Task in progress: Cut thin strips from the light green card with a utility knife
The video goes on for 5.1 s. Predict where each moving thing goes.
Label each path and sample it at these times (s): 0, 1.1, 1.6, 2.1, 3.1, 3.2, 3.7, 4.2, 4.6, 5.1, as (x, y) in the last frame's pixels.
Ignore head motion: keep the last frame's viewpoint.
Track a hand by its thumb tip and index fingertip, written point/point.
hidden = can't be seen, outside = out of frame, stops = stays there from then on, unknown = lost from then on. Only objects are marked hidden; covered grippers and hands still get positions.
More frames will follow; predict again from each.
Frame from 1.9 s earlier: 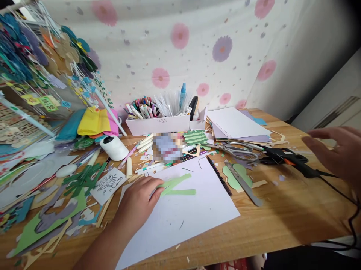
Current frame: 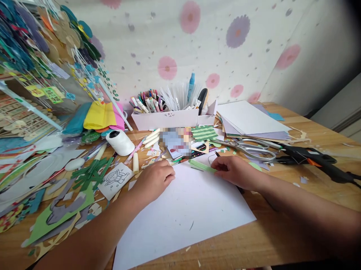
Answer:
light green card strips: (202, 167) (202, 166) (202, 166) (203, 166) (202, 165) (202, 165) (204, 164) (197, 175) (203, 174) (204, 177)
white paper sheet: (183, 208) (183, 208) (183, 208) (183, 208) (183, 208) (187, 218) (190, 214) (189, 197) (194, 202) (194, 202)
left hand: (171, 175)/(173, 181) (175, 184)/(176, 192) (174, 181)/(175, 187) (173, 180)/(173, 186) (203, 227)/(204, 186) (212, 269)/(221, 218) outside/(229, 267) (190, 248)/(218, 253) (189, 190)/(195, 190) (188, 182)/(192, 172)
right hand: (216, 173)/(213, 172) (215, 174)/(212, 172) (215, 174)/(212, 172) (215, 173)/(212, 172) (215, 173)/(212, 171) (215, 173)/(212, 171) (218, 172)/(214, 171) (214, 185)/(208, 184) (220, 178)/(215, 177) (219, 179)/(217, 179)

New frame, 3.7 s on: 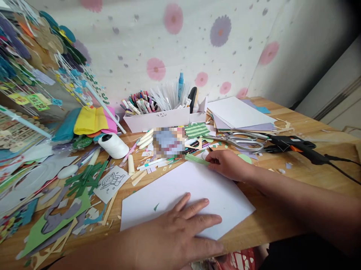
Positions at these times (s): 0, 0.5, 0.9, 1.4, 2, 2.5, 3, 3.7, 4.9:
light green card strips: (197, 160) (191, 171) (197, 169) (198, 172) (198, 172) (199, 172) (198, 166) (198, 169) (205, 161)
beige card strip: hidden (264, 171) hidden hidden hidden hidden hidden hidden (275, 178)
white paper sheet: (185, 206) (184, 191) (188, 194) stops
left hand: outside/(223, 250) (187, 238)/(213, 239) (183, 184)/(189, 184) (183, 177)/(186, 168) (182, 172)/(185, 176) (185, 175)/(185, 176) (182, 171)/(180, 178) (182, 174)/(181, 179) (181, 175)/(184, 175)
right hand: (211, 166)/(207, 166) (207, 178)/(202, 178) (213, 171)/(208, 171) (212, 172)/(211, 172) (212, 172)/(211, 172) (214, 173)/(212, 173) (211, 154)/(217, 159) (209, 164)/(214, 165) (283, 173)/(289, 179)

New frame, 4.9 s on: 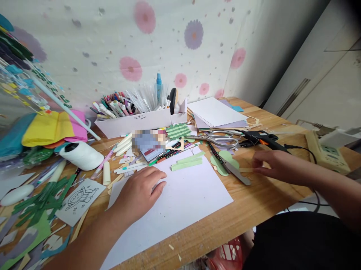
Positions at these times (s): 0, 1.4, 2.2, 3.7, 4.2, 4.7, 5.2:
beige card strip: (248, 170) (183, 175) (184, 170) (179, 132) stops
left hand: (162, 180)/(165, 179) (164, 179)/(162, 186) (163, 178)/(163, 187) (162, 180)/(169, 173) (161, 177)/(167, 171) (163, 179)/(169, 169) (178, 194)/(181, 170)
right hand: (254, 165)/(259, 170) (211, 154)/(217, 152) (197, 165)/(200, 168) (196, 158)/(194, 161) (197, 154)/(195, 157) (202, 152)/(194, 156) (211, 149)/(207, 156)

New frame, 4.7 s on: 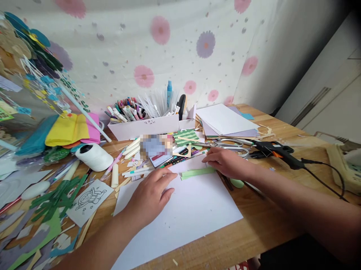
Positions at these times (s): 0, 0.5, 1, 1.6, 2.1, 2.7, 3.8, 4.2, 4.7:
light green card strips: (198, 173) (198, 173) (194, 174) (191, 180) (187, 174) (186, 175) (188, 172) (189, 164) (189, 166)
left hand: (170, 187)/(176, 176) (184, 204)/(188, 179) (182, 200)/(183, 180) (178, 200)/(185, 186) (170, 186)/(176, 180) (170, 186)/(176, 172) (171, 186)/(179, 173) (170, 186)/(177, 181) (170, 190)/(176, 184)
right hand: (210, 162)/(202, 164) (220, 158)/(215, 165) (207, 174)/(205, 176) (207, 174)/(203, 175) (203, 168)/(202, 169) (202, 170)/(204, 170) (200, 169)/(201, 171) (201, 162)/(199, 166) (201, 163)/(196, 165)

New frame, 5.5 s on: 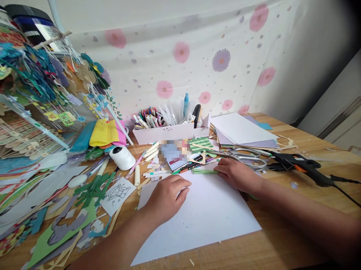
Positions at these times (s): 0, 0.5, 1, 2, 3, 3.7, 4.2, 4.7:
left hand: (186, 188)/(192, 188) (170, 171)/(174, 170) (177, 176)/(180, 175) (179, 178)/(182, 178) (173, 181)/(177, 179) (172, 178)/(176, 173) (165, 171)/(169, 165) (162, 168)/(165, 165)
right hand: (221, 172)/(218, 176) (219, 173)/(217, 175) (219, 171)/(218, 176) (212, 175)/(209, 174) (226, 182)/(221, 181) (227, 184)/(222, 182) stops

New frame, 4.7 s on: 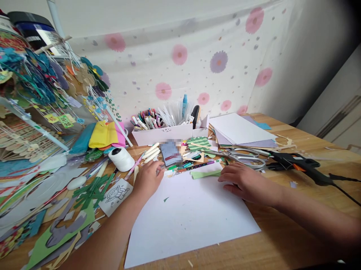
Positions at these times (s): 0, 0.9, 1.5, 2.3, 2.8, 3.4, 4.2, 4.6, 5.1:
smartphone: (171, 153) (171, 153) (167, 151) (165, 151) (167, 149) (91, 142) (81, 140) stops
left hand: (161, 169)/(164, 166) (153, 164)/(154, 167) (161, 171)/(165, 170) (170, 160)/(158, 148) (172, 160)/(161, 145) (91, 153)/(69, 139) (89, 147)/(75, 142) (148, 160)/(150, 154) (155, 154)/(153, 149)
right hand: (225, 186)/(220, 185) (226, 187)/(220, 186) (225, 188)/(219, 187) (227, 187)/(219, 186) (227, 189)/(219, 187) (227, 189)/(219, 189) (224, 187)/(218, 188) (224, 189)/(221, 194) (226, 191)/(223, 194)

